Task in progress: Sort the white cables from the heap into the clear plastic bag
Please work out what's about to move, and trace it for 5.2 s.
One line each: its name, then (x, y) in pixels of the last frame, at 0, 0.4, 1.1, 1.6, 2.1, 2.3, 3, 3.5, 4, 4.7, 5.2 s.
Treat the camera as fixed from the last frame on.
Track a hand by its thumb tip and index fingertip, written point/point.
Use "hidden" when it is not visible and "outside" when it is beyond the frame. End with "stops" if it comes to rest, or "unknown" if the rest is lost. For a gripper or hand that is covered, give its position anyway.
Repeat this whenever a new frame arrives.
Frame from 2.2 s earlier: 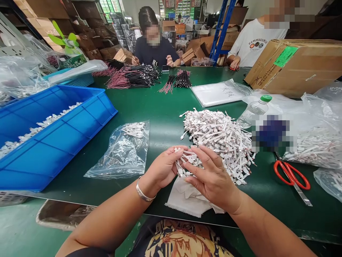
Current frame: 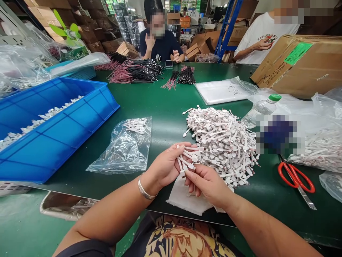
bunch of white cables: (188, 158) (188, 159) (204, 172) (196, 160) (193, 165) (193, 164) (196, 160) (197, 158) (196, 159) (194, 162) (192, 162)
left hand: (185, 147)/(189, 145) (185, 146)/(190, 144) (208, 219)/(212, 153) (198, 164)/(188, 140) (204, 172)/(210, 173) (203, 171)/(211, 174) (195, 157)/(198, 167) (196, 157)/(198, 163) (196, 157)/(196, 163) (198, 160)/(198, 169) (196, 161)/(199, 167)
right hand: (186, 171)/(187, 183) (184, 189)/(175, 202) (193, 178)/(184, 180) (193, 169)/(184, 180) (190, 183)/(181, 194) (191, 177)/(182, 194) (193, 164)/(187, 175) (194, 162)/(188, 170) (194, 164)/(188, 175) (191, 168)/(187, 180) (192, 169)/(186, 189)

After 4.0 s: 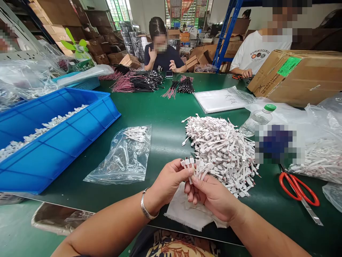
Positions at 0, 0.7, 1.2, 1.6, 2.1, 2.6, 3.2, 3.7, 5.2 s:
bunch of white cables: (195, 169) (193, 172) (191, 172) (192, 172) (192, 173) (198, 180) (193, 192) (192, 191) (146, 202)
left hand: (194, 168)/(195, 174) (197, 170)/(197, 180) (194, 171)/(198, 178) (196, 171)/(204, 177) (199, 174)/(204, 175) (205, 199)/(206, 166) (199, 174)/(203, 192) (204, 198)/(202, 207) (109, 204)/(111, 184)
right hand: (192, 175)/(187, 187) (190, 179)/(186, 191) (191, 181)/(185, 202) (190, 180)/(186, 199) (188, 184)/(185, 200) (193, 186)/(186, 183) (200, 178)/(191, 174) (199, 180)/(188, 173) (145, 203)/(138, 206)

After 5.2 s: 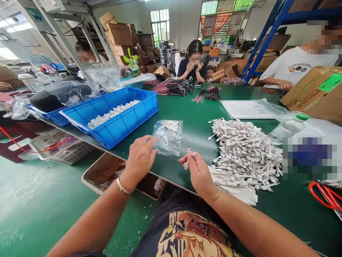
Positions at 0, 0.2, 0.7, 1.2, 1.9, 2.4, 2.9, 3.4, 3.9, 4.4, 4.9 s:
bunch of white cables: (189, 157) (178, 161) hidden hidden hidden hidden hidden hidden hidden hidden hidden
clear plastic bag: (167, 137) (168, 139) (173, 136) stops
short white cable: hidden hidden hidden hidden hidden hidden hidden (227, 174) (226, 178) (225, 181) (204, 161)
left hand: (163, 155)/(164, 144) (157, 144)/(158, 143) (168, 147)/(171, 145) (169, 146)/(172, 144) (180, 137)/(179, 133) (218, 164)/(219, 164) (217, 163)/(216, 164) (223, 172)/(222, 173) (222, 168)/(217, 174) (219, 177)/(218, 181) (200, 167)/(200, 167)
right hand: (189, 156)/(182, 160) (178, 162)/(171, 163) (165, 149)/(166, 144) (166, 142)/(168, 137) (229, 196)/(222, 193) (249, 192)/(242, 185) (251, 192)/(245, 184) (241, 186)/(237, 178) (240, 181)/(234, 189) (236, 183)/(233, 193) (213, 174)/(206, 167)

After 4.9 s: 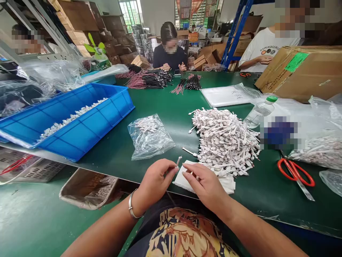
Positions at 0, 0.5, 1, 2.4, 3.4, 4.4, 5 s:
short white cable: (179, 162) (162, 160) hidden hidden hidden hidden hidden
short white cable: hidden hidden hidden hidden hidden (202, 174) (199, 180)
left hand: (175, 169)/(175, 169) (149, 157)/(150, 152) (142, 144)/(144, 145) (198, 149)/(197, 153) (219, 162)/(216, 164) (190, 176)/(191, 175) (195, 183)/(196, 183)
right hand: (187, 175)/(181, 169) (165, 159)/(162, 160) (147, 147)/(148, 144) (232, 190)/(225, 181) unknown

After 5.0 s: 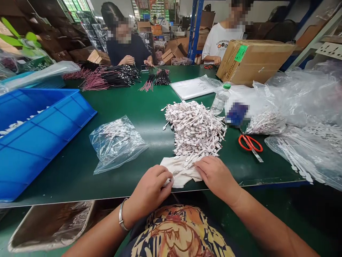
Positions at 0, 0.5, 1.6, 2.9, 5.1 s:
white cloth rag: (182, 171) (182, 171) (192, 171) (210, 170) (223, 133)
short white cable: (175, 176) (177, 177) (174, 174) (208, 156) (174, 170)
left hand: (171, 181)/(173, 180) (170, 185)/(173, 185) (187, 158)/(189, 163) (209, 162)/(205, 167) (159, 182)/(166, 176)
right hand: (198, 167)/(195, 167) (199, 163)/(197, 165) (205, 170)/(197, 156) (224, 137)/(218, 138) (213, 129)/(207, 129)

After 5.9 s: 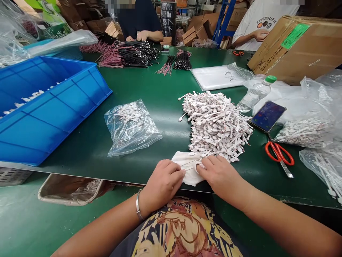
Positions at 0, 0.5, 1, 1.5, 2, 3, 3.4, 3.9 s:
white cloth rag: (201, 166) (213, 163) (226, 175) (213, 190) (210, 193) (274, 190) (281, 183) (281, 183)
short white cable: (190, 167) (192, 167) (197, 165) (191, 167) (179, 169) hidden hidden hidden
left hand: (182, 178)/(186, 175) (183, 174)/(185, 174) (182, 167)/(182, 170) (182, 174)/(183, 178) (166, 172)/(166, 172) (140, 136)/(141, 138) (149, 135)/(146, 135) (148, 133)/(146, 130)
right hand: (205, 171)/(199, 172) (221, 169)/(211, 166) (217, 178)/(216, 168) (204, 180)/(199, 167) (204, 183)/(199, 170) (253, 168)/(256, 160) (233, 170)/(231, 168) (222, 172)/(225, 177)

